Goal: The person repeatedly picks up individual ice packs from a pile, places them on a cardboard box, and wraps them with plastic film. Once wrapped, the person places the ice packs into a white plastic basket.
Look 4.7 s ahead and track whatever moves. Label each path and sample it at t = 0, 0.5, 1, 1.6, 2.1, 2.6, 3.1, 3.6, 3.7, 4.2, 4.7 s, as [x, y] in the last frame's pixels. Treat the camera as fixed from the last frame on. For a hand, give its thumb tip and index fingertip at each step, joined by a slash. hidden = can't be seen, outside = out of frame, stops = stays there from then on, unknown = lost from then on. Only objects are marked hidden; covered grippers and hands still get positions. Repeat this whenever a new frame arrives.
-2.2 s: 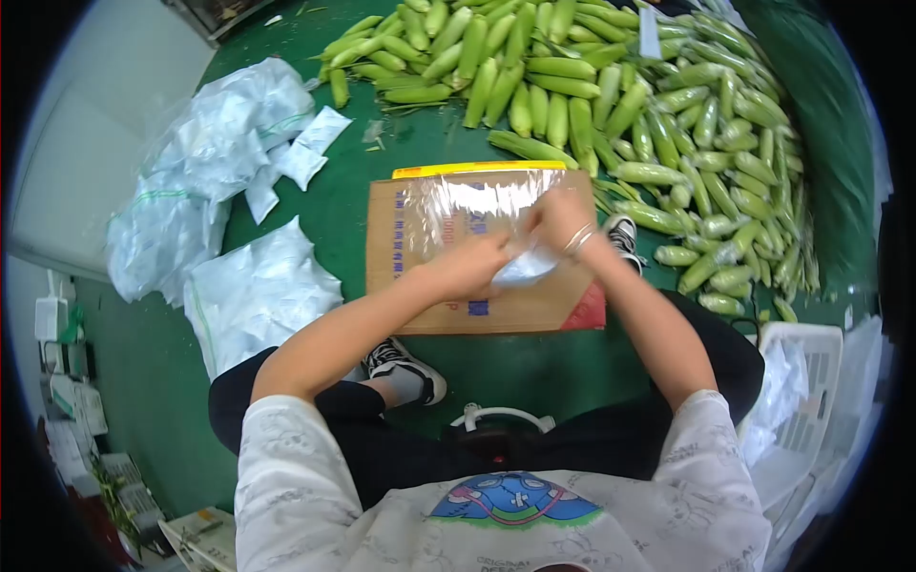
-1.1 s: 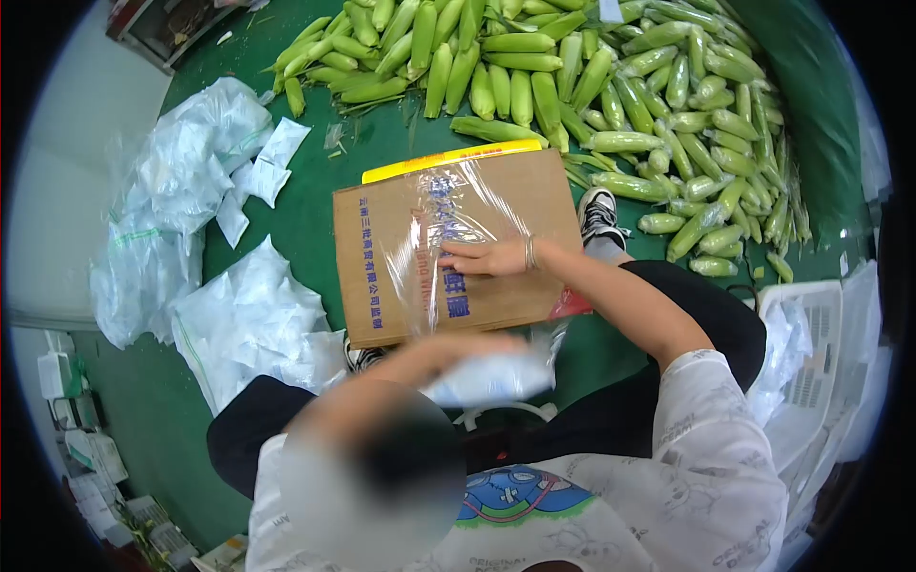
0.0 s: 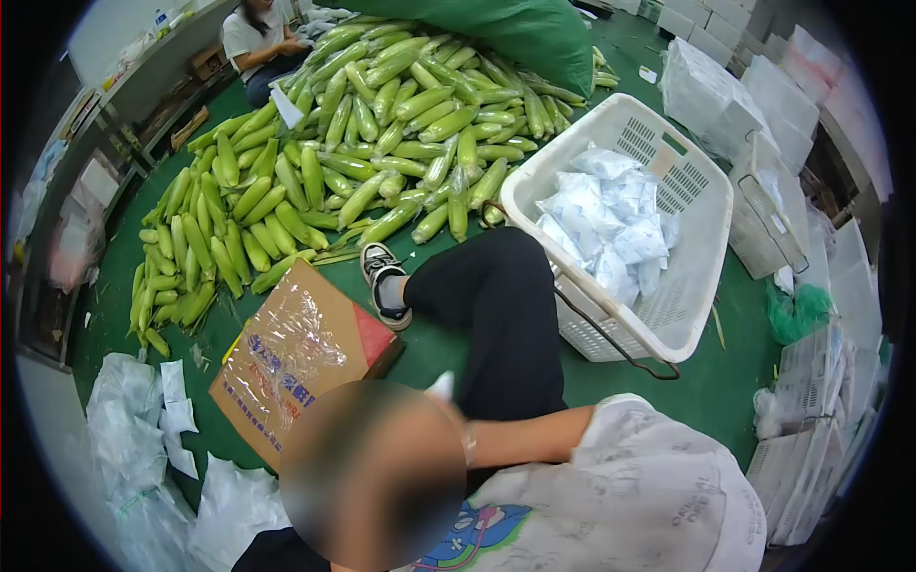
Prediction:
left hand: [412, 414]/[423, 409] [506, 433]/[499, 389] outside [271, 563]/[268, 571] outside [302, 551]/[292, 553] [291, 548]/[275, 559] stops
right hand: [388, 439]/[389, 434] [621, 211]/[625, 189] [350, 444]/[337, 440] outside/[188, 530] unknown

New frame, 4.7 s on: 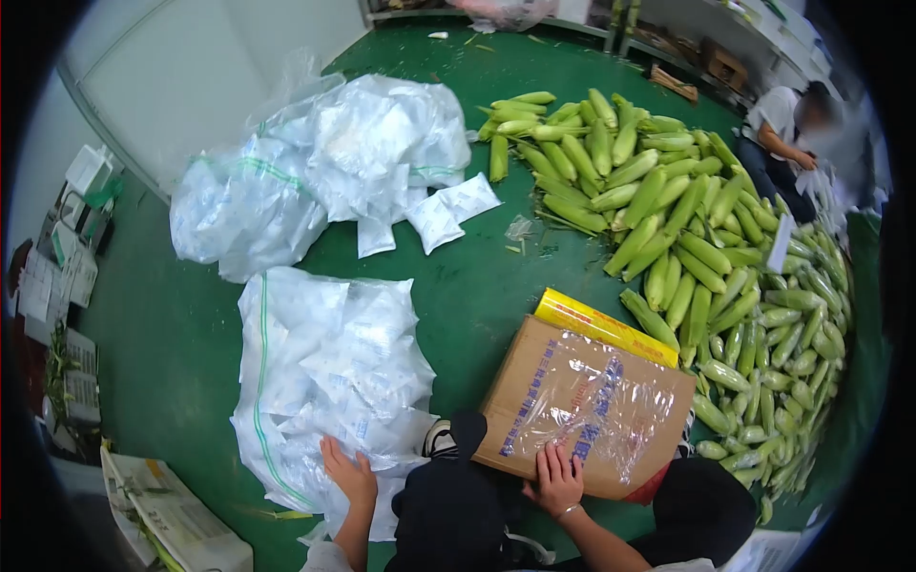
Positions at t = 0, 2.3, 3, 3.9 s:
white ice pack: [434, 223] hidden [579, 507] [593, 401]
left hand: [360, 455]/[332, 439] [617, 460]/[591, 389] outside/[597, 566] [560, 450]/[559, 463]

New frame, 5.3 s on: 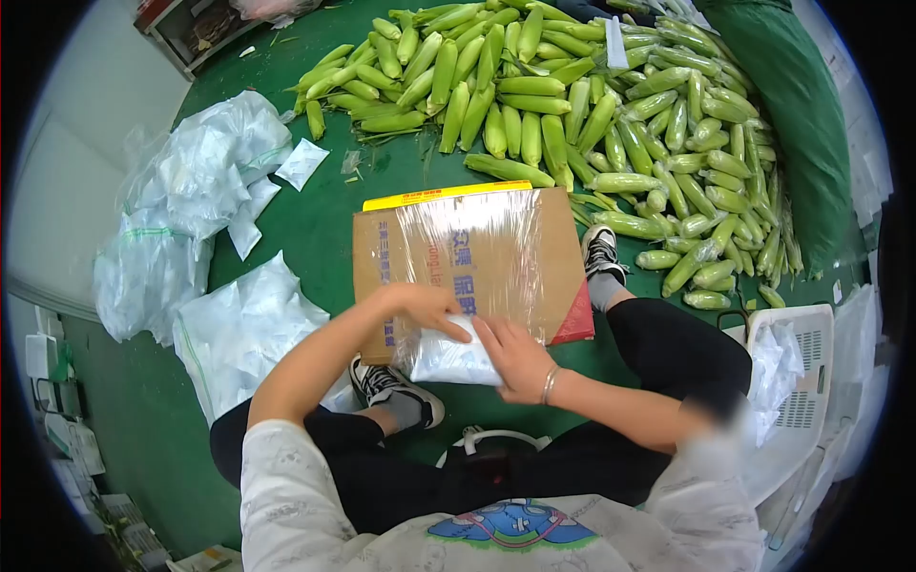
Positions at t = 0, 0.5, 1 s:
white ice pack: [455, 355] [474, 315] [483, 430]
left hand: [458, 333]/[467, 307] [483, 292]/[468, 282] [500, 414]/[515, 440]
right hand: [502, 369]/[484, 318] [463, 266]/[456, 275] [500, 370]/[483, 382]

